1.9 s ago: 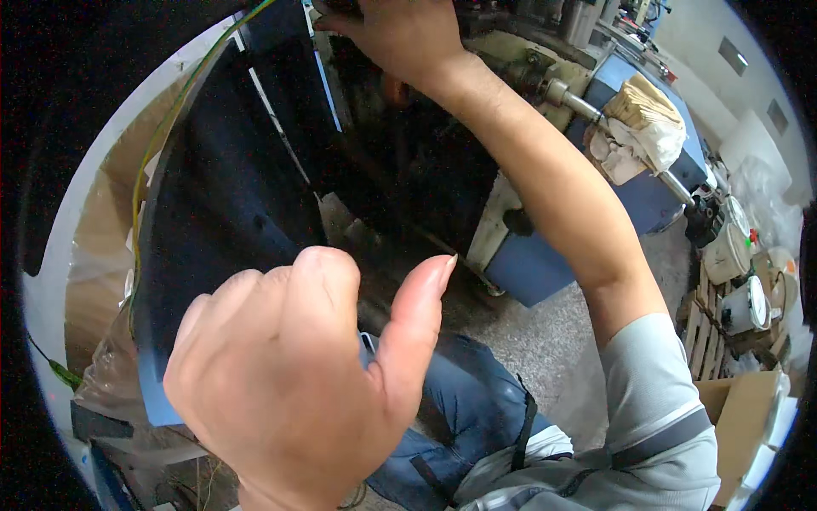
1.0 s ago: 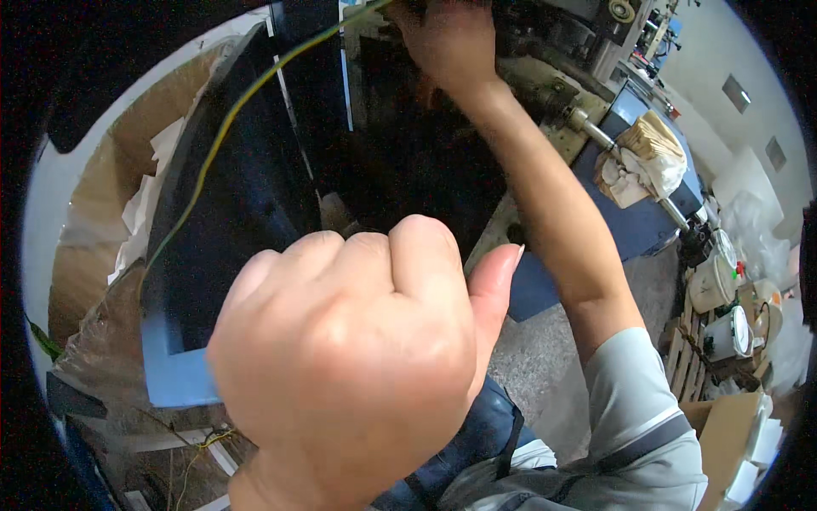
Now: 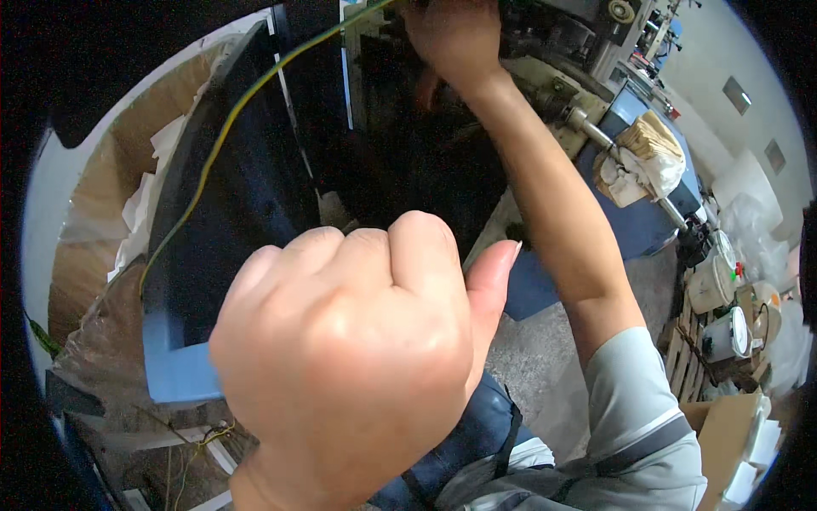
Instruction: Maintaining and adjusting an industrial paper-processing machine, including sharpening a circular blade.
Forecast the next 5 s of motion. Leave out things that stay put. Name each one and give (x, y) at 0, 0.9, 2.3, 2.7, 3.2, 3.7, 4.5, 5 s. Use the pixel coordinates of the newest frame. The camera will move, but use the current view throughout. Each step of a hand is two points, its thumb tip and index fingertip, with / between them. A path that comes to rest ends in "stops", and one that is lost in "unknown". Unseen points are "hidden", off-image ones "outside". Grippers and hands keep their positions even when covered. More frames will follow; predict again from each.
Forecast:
blue metal machine door: (234, 208) (230, 211) (222, 216) (214, 223) (217, 221) (208, 229) stops
left hand: (467, 264)/(401, 295) (484, 256)/(420, 289) (496, 256)/(428, 290) (497, 244)/(426, 285) (489, 263)/(420, 293) (485, 267)/(414, 298) (482, 266)/(418, 297) (475, 265)/(421, 290)
right hand: (401, 31)/(415, 12) (399, 23)/(418, 4) (415, 16)/(426, 4) (403, 9)/outside (414, 21)/(415, 3) (413, 23)/(412, 8) (419, 22)/(428, 3) (425, 7)/(426, 1)

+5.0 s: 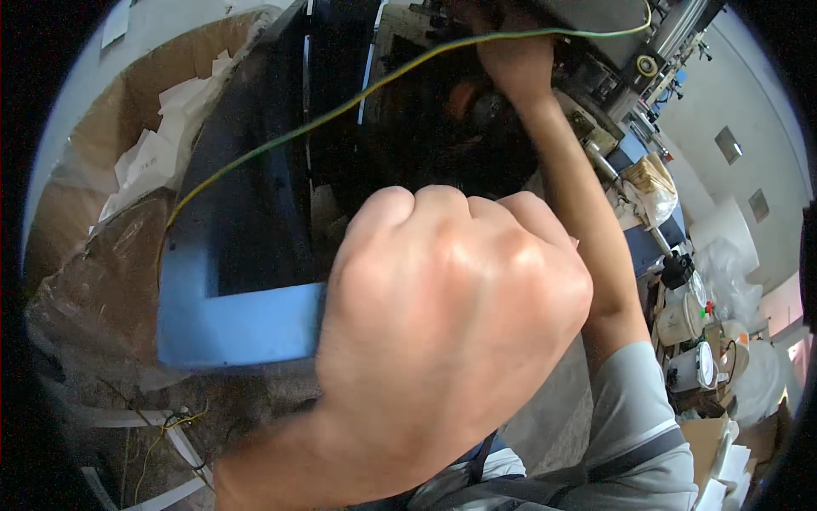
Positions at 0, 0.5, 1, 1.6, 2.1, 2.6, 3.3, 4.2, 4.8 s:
blue metal machine door: (249, 179) (244, 184) (253, 169) (248, 172) (247, 171) (256, 160) (244, 174) (247, 178) (257, 171)
left hand: (517, 261)/(485, 273) (521, 263)/(486, 274) (532, 262)/(489, 274) (533, 258)/(490, 269) (531, 253)/(482, 269) (545, 251)/(490, 270) (533, 251)/(483, 263) (526, 258)/(486, 267) (538, 249)/(491, 263)
right hand: (482, 25)/(483, 19) (485, 35)/(488, 26) (468, 33)/(481, 15) (478, 36)/(480, 17) (454, 35)/(465, 20) (470, 24)/(487, 12) (485, 27)/(491, 5) (467, 19)/(474, 4) (466, 35)/(484, 16)

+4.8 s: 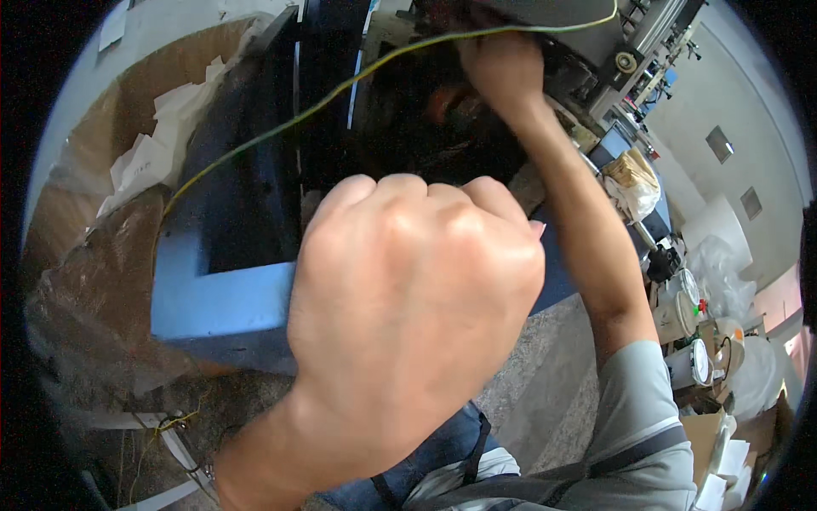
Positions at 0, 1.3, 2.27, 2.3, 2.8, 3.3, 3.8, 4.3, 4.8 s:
blue metal machine door: (240, 169) (231, 177) (233, 180) (233, 179) (239, 176) (235, 175) (232, 177) (220, 197) (223, 200)
left hand: (509, 237)/(458, 249) (493, 241)/(448, 251) (489, 250)/(450, 258) (489, 250)/(450, 258) (495, 249)/(457, 256) (489, 250)/(451, 256) (489, 250)/(449, 257) (531, 237)/(492, 245) (525, 249)/(484, 259)
right hand: (446, 37)/(464, 17) (439, 43)/(461, 20) (445, 36)/(456, 27) (446, 37)/(457, 27) (465, 30)/(469, 19) (462, 33)/(463, 13) (469, 39)/(470, 21) (476, 40)/(468, 11) (492, 21)/(495, 2)

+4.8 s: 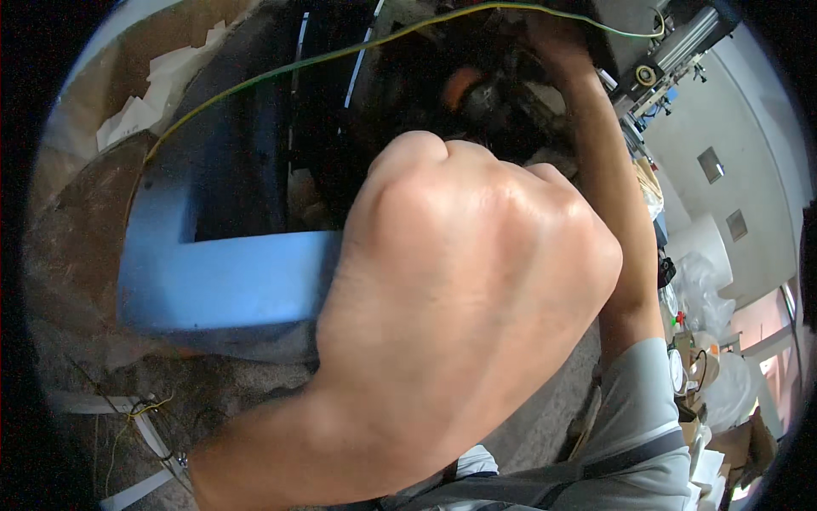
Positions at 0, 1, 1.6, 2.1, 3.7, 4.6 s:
white round disc with brown center: hidden hidden (485, 2) hidden (510, 8) hidden
blue metal machine door: (227, 151) (228, 161) (215, 173) (220, 166) (231, 159) (239, 128)
left hand: (561, 244)/(531, 249) (562, 245)/(537, 243) (515, 243)/(494, 251) (527, 249)/(501, 250) (538, 243)/(508, 247) (524, 239)/(493, 241)
right hand: (520, 16)/outside (502, 20)/outside (499, 7)/outside (503, 10)/outside (501, 14)/outside (495, 13)/outside

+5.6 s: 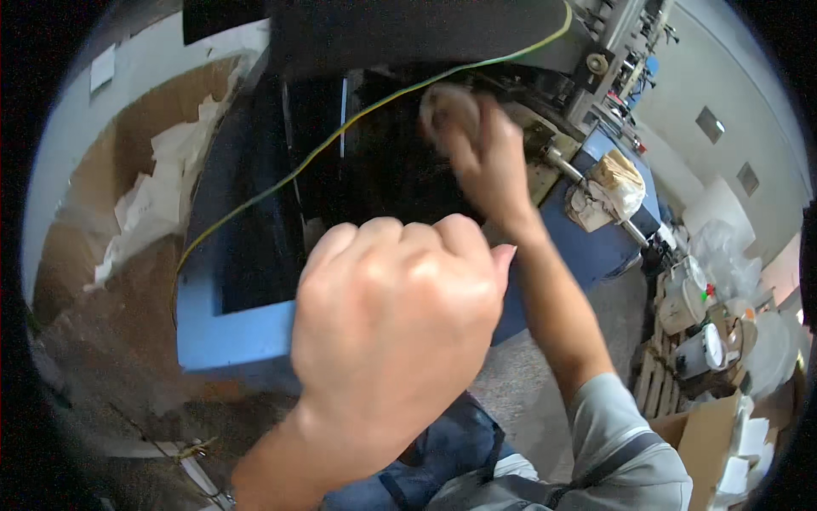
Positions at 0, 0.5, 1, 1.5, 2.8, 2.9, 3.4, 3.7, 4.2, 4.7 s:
white round disc with brown center: (449, 115) (456, 332) (442, 348) (426, 348) (413, 168) (407, 166) (392, 155) (392, 93) (412, 60) (396, 75)
blue metal machine door: (249, 217) (391, 178) (420, 175) (432, 177) (389, 180) (382, 182) (381, 176) (397, 177) (424, 175) (422, 177)
left hand: (495, 264)/(444, 281) (457, 265)/(429, 279) (462, 262)/(424, 266) (455, 259)/(416, 267) (451, 260)/(427, 273) (454, 261)/(430, 274) (446, 259)/(426, 274) (441, 253)/(421, 268) (464, 254)/(443, 272) (462, 248)/(433, 266)
right hand: (445, 122)/(458, 107) (452, 332)/(450, 325) (445, 347)/(442, 347) (428, 344)/(422, 344) (410, 164)/(399, 161) (411, 161)/(401, 157) (399, 147)/(394, 138) (399, 83)/(386, 84) (403, 41)/(406, 32) (412, 49)/(425, 35)

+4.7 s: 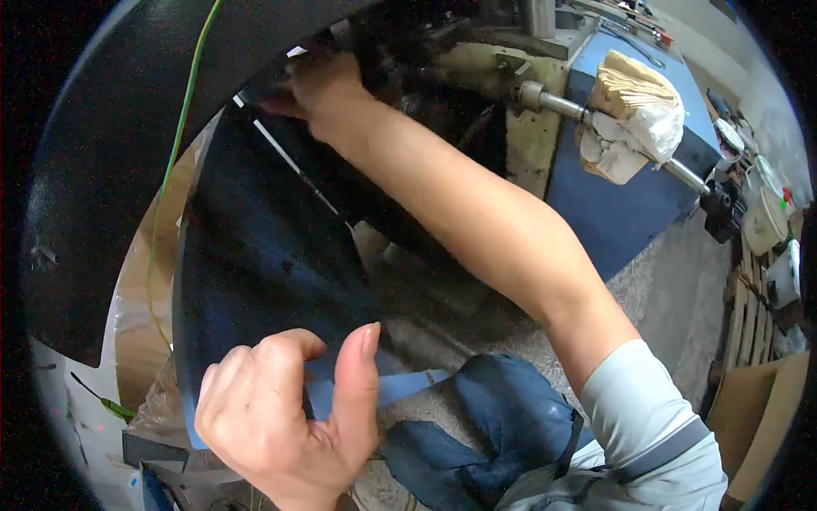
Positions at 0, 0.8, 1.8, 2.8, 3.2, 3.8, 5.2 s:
white round disc with brown center: (309, 92) (302, 131) (652, 236) (613, 71) stops
blue metal machine door: (268, 275) (247, 292) (217, 325) (284, 269) (319, 267) (330, 291) (422, 188)
left hand: (349, 328)/(317, 362) (330, 338)/(303, 371) (360, 339)/(309, 378) (345, 396)/(302, 388) (280, 400)/(268, 416) (368, 379)/(335, 398) (515, 288)/(456, 226)
right hand: (304, 60)/(309, 37) (292, 131)/(293, 127) (640, 274)/(647, 208) (712, 191)/(698, 181) (739, 197)/(676, 250) (699, 260)/(693, 292) (716, 76)/(707, 71)

